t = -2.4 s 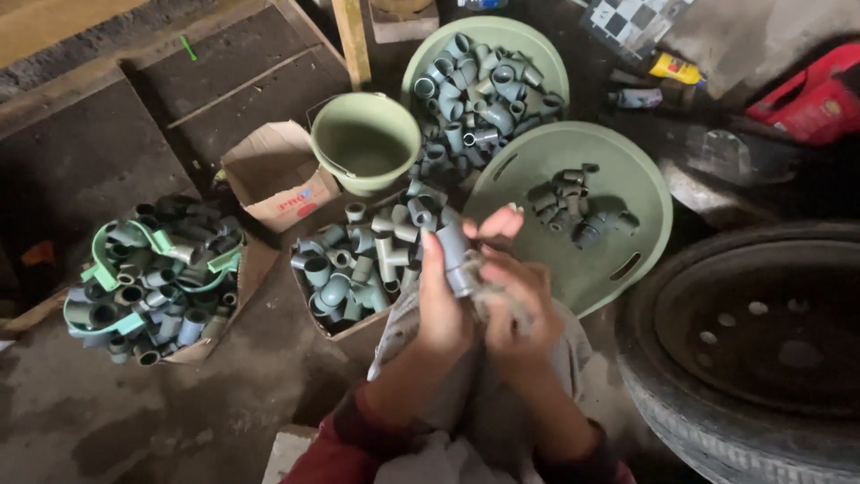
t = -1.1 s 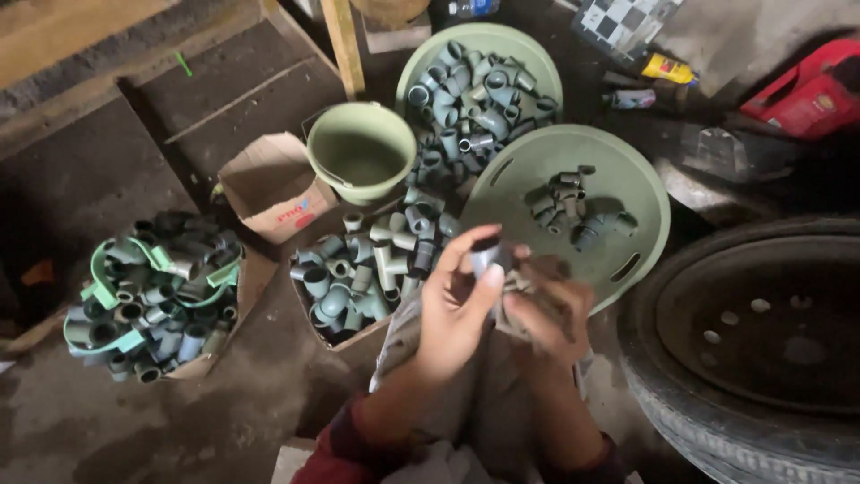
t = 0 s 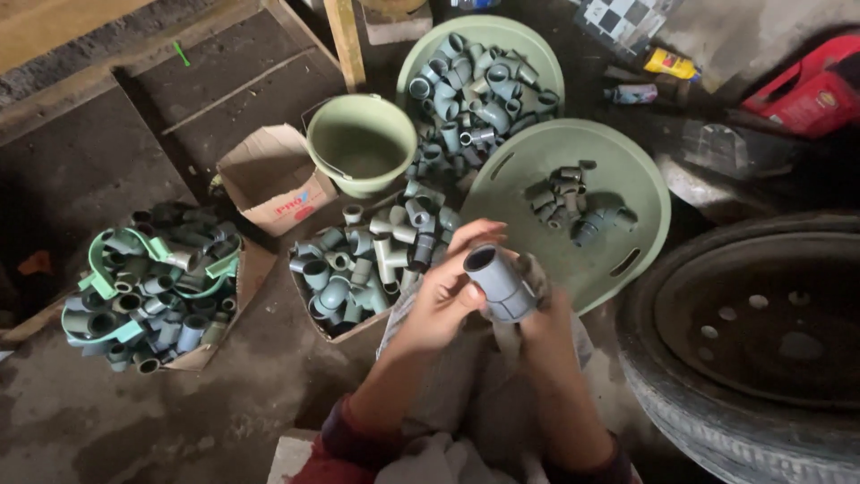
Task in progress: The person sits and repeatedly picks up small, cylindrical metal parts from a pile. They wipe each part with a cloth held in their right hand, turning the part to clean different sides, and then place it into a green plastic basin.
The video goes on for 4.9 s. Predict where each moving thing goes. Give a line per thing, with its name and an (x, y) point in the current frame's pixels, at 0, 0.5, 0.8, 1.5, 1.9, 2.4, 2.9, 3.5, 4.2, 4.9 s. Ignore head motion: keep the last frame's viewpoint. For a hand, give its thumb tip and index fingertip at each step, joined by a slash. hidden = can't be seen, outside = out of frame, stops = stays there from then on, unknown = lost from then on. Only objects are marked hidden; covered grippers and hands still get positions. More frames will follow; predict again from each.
gray-brown cloth rag: (529, 285) (534, 277) (489, 294) (538, 287) (539, 271) (540, 287) (540, 283) (524, 280) (510, 283) (523, 306)
blue-gray pipe reducer fitting: (500, 284) (464, 272) (457, 280) (471, 283) (495, 288) (487, 265) (493, 284) (475, 274) (468, 266) (484, 295)
left hand: (483, 288)/(509, 255) (465, 272)/(464, 212) (434, 265)/(476, 223) (505, 306)/(465, 262) (499, 302)/(504, 282) (484, 282)/(468, 242) (502, 293)/(508, 261) (485, 282)/(485, 251) (475, 270)/(480, 248) (482, 301)/(495, 270)
right hand: (472, 305)/(495, 261) (524, 288)/(535, 234) (486, 307)/(483, 278) (536, 296)/(541, 271) (535, 279)/(558, 266) (539, 311)/(548, 289) (537, 303)/(534, 261) (505, 281)/(514, 251) (496, 285)/(495, 255) (502, 272)/(508, 269)

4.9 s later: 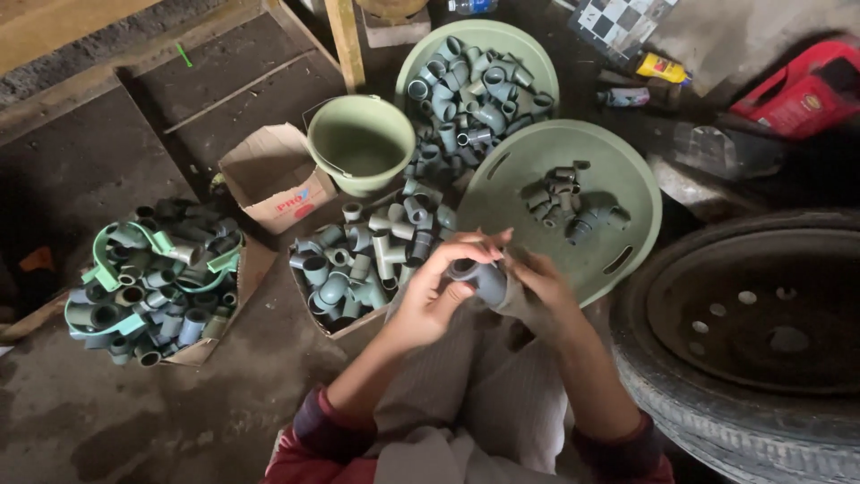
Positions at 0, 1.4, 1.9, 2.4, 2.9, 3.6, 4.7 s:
gray-brown cloth rag: (519, 298) (489, 285) (507, 304) (490, 288) (487, 230) (388, 290) (524, 203)
blue-gray pipe reducer fitting: (481, 280) (460, 268) (471, 277) (463, 271) (425, 212) (340, 298) hidden
left hand: (479, 285)/(491, 256) (429, 238)/(470, 245) (465, 249)/(479, 255) (447, 214)/(455, 245) (408, 185)/(412, 197) (347, 306)/(332, 289) (473, 216)/(481, 201)
right hand: (498, 267)/(504, 263) (464, 297)/(480, 259) (502, 302)/(490, 300) (481, 296)/(463, 290) (483, 219)/(470, 217) (360, 296)/(356, 289) (511, 207)/(513, 191)

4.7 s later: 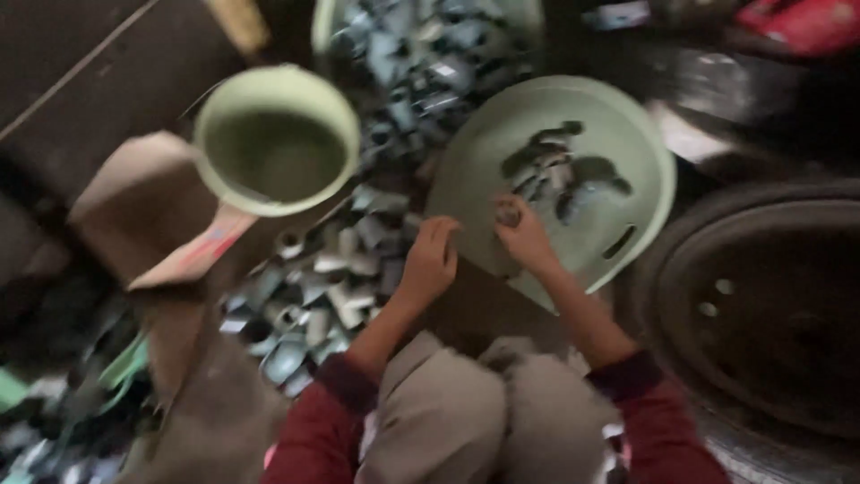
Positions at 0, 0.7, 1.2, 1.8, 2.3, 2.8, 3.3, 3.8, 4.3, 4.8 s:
gray-brown cloth rag: (511, 218) (515, 176) (587, 222) outside (674, 483) outside outside outside (653, 388) outside
olive-gray pipe coupling: hidden (497, 182) (527, 176) outside outside outside (530, 470) (520, 468) (473, 418) (491, 465)
left hand: (450, 244)/(458, 226) (501, 179)/(499, 176) (515, 178)/(511, 161) outside/(587, 449) outside outside/(513, 445) outside/(515, 405) outside/(509, 406) (446, 448)/(439, 374) (460, 462)/(500, 431)
right hand: (495, 225)/(495, 200) (510, 180)/(516, 158) (578, 210)/(611, 202) outside outside/(642, 462) outside outside (605, 472)/(548, 415) (705, 383)/(703, 344) outside/(539, 471)

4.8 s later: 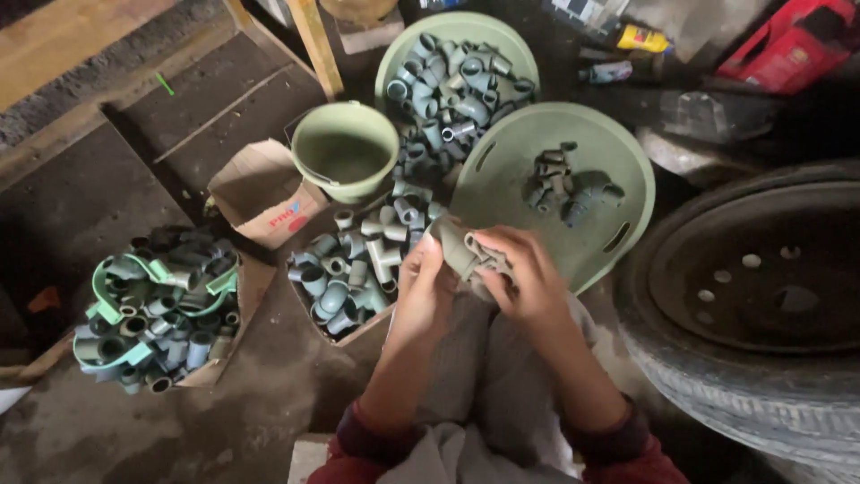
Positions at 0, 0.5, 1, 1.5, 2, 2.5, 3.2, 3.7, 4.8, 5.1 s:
gray-brown cloth rag: (486, 263) (510, 261) (518, 303) (529, 266) (514, 282) (465, 257) (497, 251) (478, 262) (496, 249) (485, 245)
olive-gray pipe coupling: (454, 246) (464, 245) (479, 259) (449, 232) (467, 255) (444, 238) (457, 263) (449, 263) (472, 237) (470, 228)
left hand: (432, 233)/(462, 227) (437, 250)/(459, 214) (459, 270)/(478, 233) (421, 236)/(439, 208) (458, 270)/(453, 232) (420, 230)/(450, 218) (425, 231)/(464, 219) (415, 283)/(427, 201) (478, 276)/(451, 222) (475, 268)/(451, 224)
right hand: (479, 269)/(481, 235) (502, 256)/(505, 232) (501, 269)/(479, 259) (510, 270)/(540, 236) (509, 247)/(488, 251) (448, 297)/(443, 274) (506, 240)/(494, 223) (472, 264)/(467, 237) (483, 270)/(475, 260) (489, 271)/(478, 254)

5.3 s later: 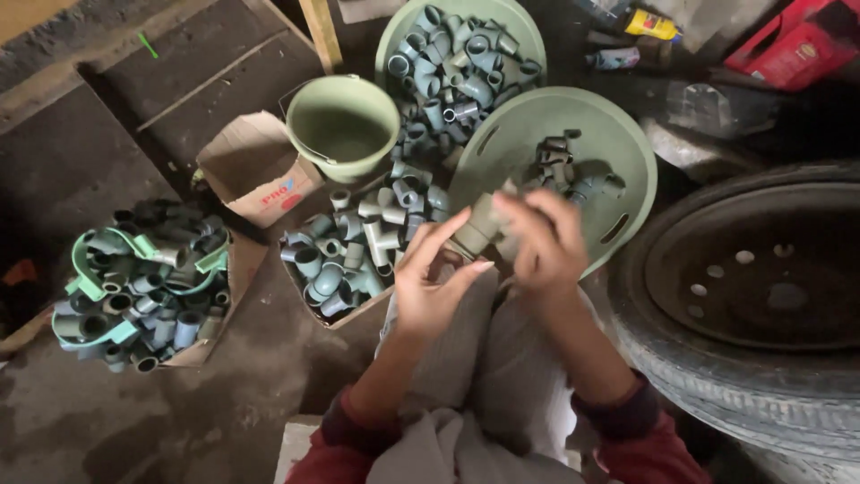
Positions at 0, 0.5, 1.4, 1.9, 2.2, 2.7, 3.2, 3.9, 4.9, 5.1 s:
gray-brown cloth rag: (511, 226) (501, 229) (538, 229) (529, 265) (535, 263) (531, 249) (489, 246) (465, 246) (474, 250) (480, 259)
olive-gray pipe coupling: (478, 226) (468, 225) (472, 241) (477, 264) (487, 255) (442, 230) (462, 239) (450, 249) (446, 266) (446, 273)
left hand: (486, 260)/(458, 211) (477, 255)/(454, 212) (460, 266)/(446, 226) (470, 276)/(464, 249) (491, 265)/(473, 256) (428, 241)/(413, 234) (457, 245)/(470, 206) (430, 241)/(446, 213) (414, 235)/(455, 186) (442, 256)/(489, 207)
right hand: (527, 223)/(500, 200) (507, 249)/(483, 227) (559, 217)/(554, 197) (497, 285)/(518, 261) (501, 269)/(520, 246) (556, 227)/(548, 208) (479, 262)/(500, 226) (463, 268)/(446, 235) (475, 256)/(465, 242) (482, 264)/(467, 255)

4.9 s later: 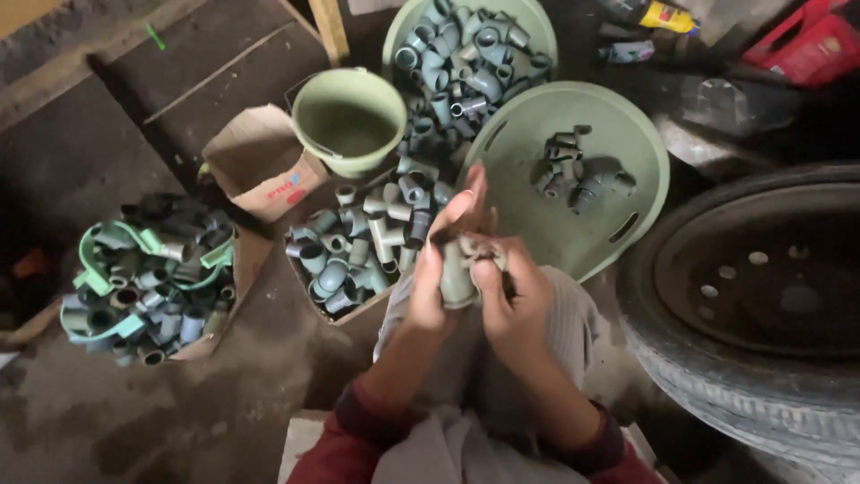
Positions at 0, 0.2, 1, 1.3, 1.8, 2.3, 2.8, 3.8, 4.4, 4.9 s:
gray-brown cloth rag: (484, 255) (489, 264) (575, 253) (496, 246) (510, 226) (512, 236) (457, 207) (479, 240) (561, 232) (562, 226)
olive-gray pipe coupling: (456, 273) (457, 281) (455, 229) (460, 246) (480, 259) (461, 186) (430, 206) hidden hidden hidden
short gray pipe fitting: (583, 198) (583, 198) (583, 198) (583, 198) (583, 198) (583, 198) (583, 198) (583, 198) (583, 198) (561, 203)
left hand: (423, 240)/(466, 190) (453, 265)/(502, 213) (462, 248)/(442, 214) (468, 260)/(456, 225) (486, 278)/(469, 247) (471, 205)/(456, 174) (431, 225)/(420, 202) (461, 230)/(454, 216) (547, 223)/(555, 212) (570, 206)/(563, 197)
right hand: (485, 262)/(475, 246) (492, 269)/(476, 259) (625, 241)/(595, 241) (500, 256)/(485, 232) (527, 222)/(512, 228) (502, 181)/(489, 198) (452, 207)/(453, 198) (465, 220)/(484, 232) (580, 212)/(584, 219) (567, 199)/(573, 215)

